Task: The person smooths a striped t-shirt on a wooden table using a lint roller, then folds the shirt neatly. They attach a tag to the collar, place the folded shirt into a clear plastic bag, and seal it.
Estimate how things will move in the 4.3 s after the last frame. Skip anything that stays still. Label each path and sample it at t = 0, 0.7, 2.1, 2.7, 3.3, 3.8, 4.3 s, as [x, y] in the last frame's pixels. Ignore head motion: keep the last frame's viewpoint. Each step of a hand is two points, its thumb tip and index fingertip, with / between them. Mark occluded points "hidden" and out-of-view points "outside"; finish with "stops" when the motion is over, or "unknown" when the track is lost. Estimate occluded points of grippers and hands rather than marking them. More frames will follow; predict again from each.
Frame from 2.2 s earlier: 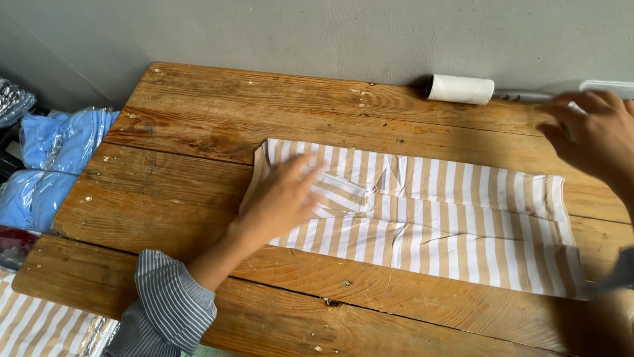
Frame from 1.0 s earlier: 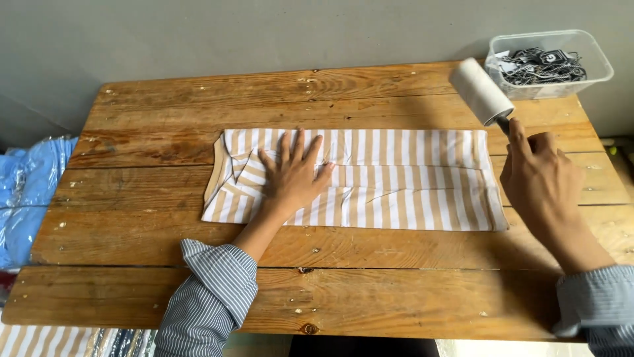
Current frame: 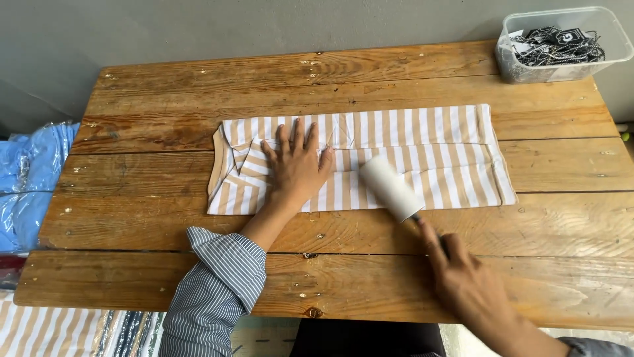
beige and white striped t-shirt: [359, 160] [359, 160] [359, 160] [359, 160] [359, 160] [398, 169] [459, 167]
white lint roller with gray handle: [401, 201] [513, 187] [251, 213] [407, 46] [411, 43] stops
left hand: [331, 148]/[313, 122] [331, 148]/[313, 122] [228, 133]/[232, 119] [236, 134]/[239, 116] [394, 131]/[407, 111] [510, 130]/[505, 123] [434, 112]/[440, 92]
right hand: [448, 265]/[424, 221] [541, 264]/[532, 212] [313, 245]/[271, 224] [453, 58]/[442, 45] [507, 156]/[516, 118] [495, 143]/[521, 111] [610, 109]/[601, 112]

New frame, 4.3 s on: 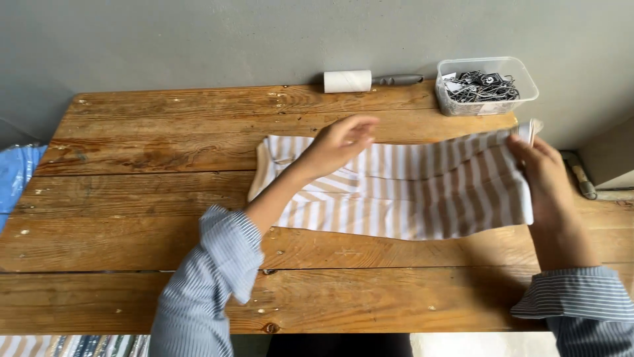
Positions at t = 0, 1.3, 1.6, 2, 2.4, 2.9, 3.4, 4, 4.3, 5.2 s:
beige and white striped t-shirt: [396, 186] [327, 185] stops
white lint roller with gray handle: [364, 80] [364, 80] [364, 80] [364, 80] [359, 87] [387, 144] [365, 150] [325, 135] [340, 98] [356, 195]
left hand: [372, 140]/[378, 123] [269, 177]/[279, 141] [315, 179]/[315, 146] [376, 208]/[374, 167] [391, 232]/[390, 193] [401, 261]/[397, 209] [400, 260]/[397, 211] [395, 256]/[393, 215] [354, 215]/[369, 189] [238, 178]/[265, 158]
right hand: [509, 139]/[503, 141] [367, 184]/[366, 156] [332, 238]/[333, 188] [388, 130]/[384, 114] [377, 91]/[382, 88] [411, 154]/[400, 143] [383, 159]/[377, 147] [341, 140]/[335, 130] [357, 121]/[356, 107] [391, 235]/[376, 206]

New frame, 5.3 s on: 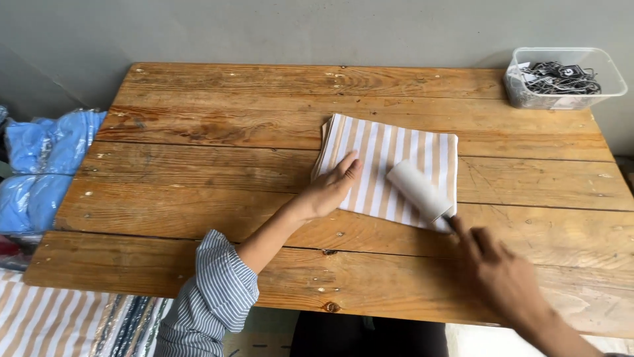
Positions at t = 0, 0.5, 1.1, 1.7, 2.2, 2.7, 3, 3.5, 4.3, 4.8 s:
beige and white striped t-shirt: [389, 171] [389, 171] [409, 131] [403, 175] [405, 182] stops
white lint roller with gray handle: [433, 203] [533, 172] [545, 77] [479, 185] [471, 126] [399, 124] [421, 112] [347, 245] [434, 243] [458, 162]
left hand: [357, 161]/[355, 150] [431, 142]/[434, 115] [428, 69]/[433, 53] [366, 238]/[369, 221] [428, 272]/[453, 224] [428, 275]/[452, 225] [383, 212]/[396, 192] [266, 154]/[265, 131] [413, 215]/[390, 170] [452, 287]/[466, 236]
right hand: [478, 257]/[457, 220] [494, 221]/[513, 239] [493, 135]/[504, 137] [482, 222]/[483, 204] [487, 140]/[507, 147] [419, 133]/[415, 119] [438, 130]/[444, 124] [397, 293]/[370, 253] [461, 305]/[460, 266] [491, 201]/[479, 170]

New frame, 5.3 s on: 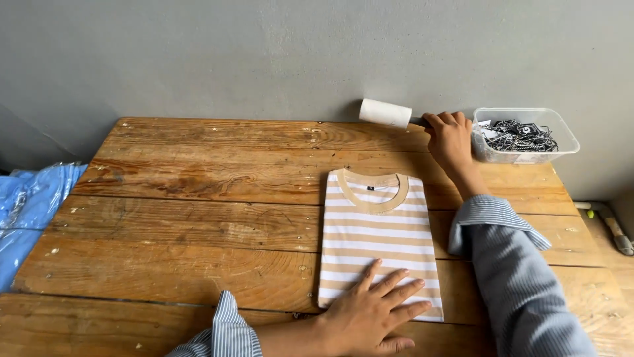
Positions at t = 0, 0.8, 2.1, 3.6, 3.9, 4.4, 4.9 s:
black hang tag with string: hidden hidden [559, 91] [356, 215] [362, 231] [374, 223] [375, 218]
left hand: [414, 346]/[429, 302] [414, 313]/[435, 301] [414, 338]/[430, 300] [367, 219]/[361, 199] [368, 238]/[371, 206] [379, 238]/[383, 187] [373, 186]/[375, 182]
right hand: [430, 129]/[424, 117] [521, 127]/[539, 117] [560, 82]/[566, 82] [373, 219]/[369, 218] [399, 200]/[393, 197] [406, 187]/[402, 176] [388, 181]/[385, 176]

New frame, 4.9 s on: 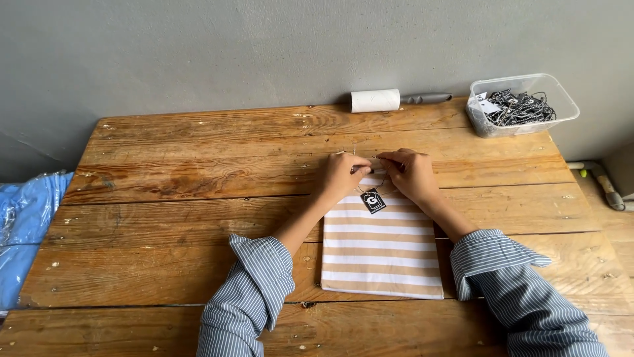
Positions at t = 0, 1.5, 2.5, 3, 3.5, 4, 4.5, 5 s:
black hang tag with string: [372, 200] [372, 199] [368, 193] [365, 187] [368, 186] [371, 186] stops
left hand: [369, 169]/[370, 164] [369, 170]/[369, 167] [361, 169]/[365, 166] [348, 149]/[350, 148] [337, 136]/[339, 134] [352, 132]/[353, 133] [358, 141]/[364, 137] [365, 151]/[370, 156]
right hand: [383, 162]/[380, 157] [385, 174]/[384, 167] [375, 174]/[373, 164] [367, 191]/[364, 181] [367, 196]/[370, 183] [369, 165]/[370, 159] [360, 150]/[362, 143] [364, 152]/[361, 151]

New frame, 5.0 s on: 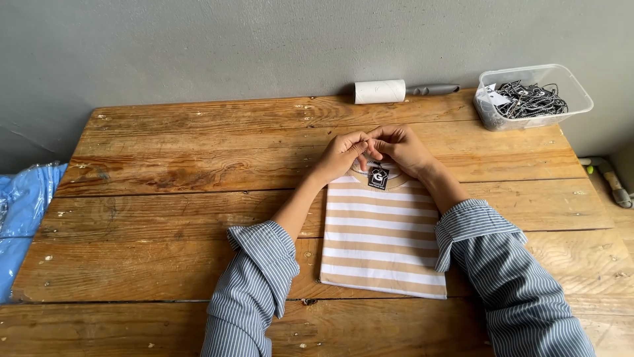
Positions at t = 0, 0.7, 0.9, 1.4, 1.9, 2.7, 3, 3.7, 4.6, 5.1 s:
left hand: [369, 142]/[374, 148] [366, 135]/[369, 129] [364, 133]/[369, 131] [365, 134]/[369, 137] [363, 135]/[367, 132] [365, 139]/[371, 138] [365, 141]/[371, 135] [367, 140]/[366, 122] [370, 145]/[366, 139] [368, 145]/[366, 138]
right hand: [367, 143]/[365, 142] [367, 147]/[370, 140] [370, 140]/[372, 139] [357, 158]/[361, 142] [372, 139]/[370, 134] [366, 147]/[367, 136] [367, 143]/[368, 136] [370, 135]/[375, 122] [366, 145]/[372, 140] [366, 151]/[369, 139]

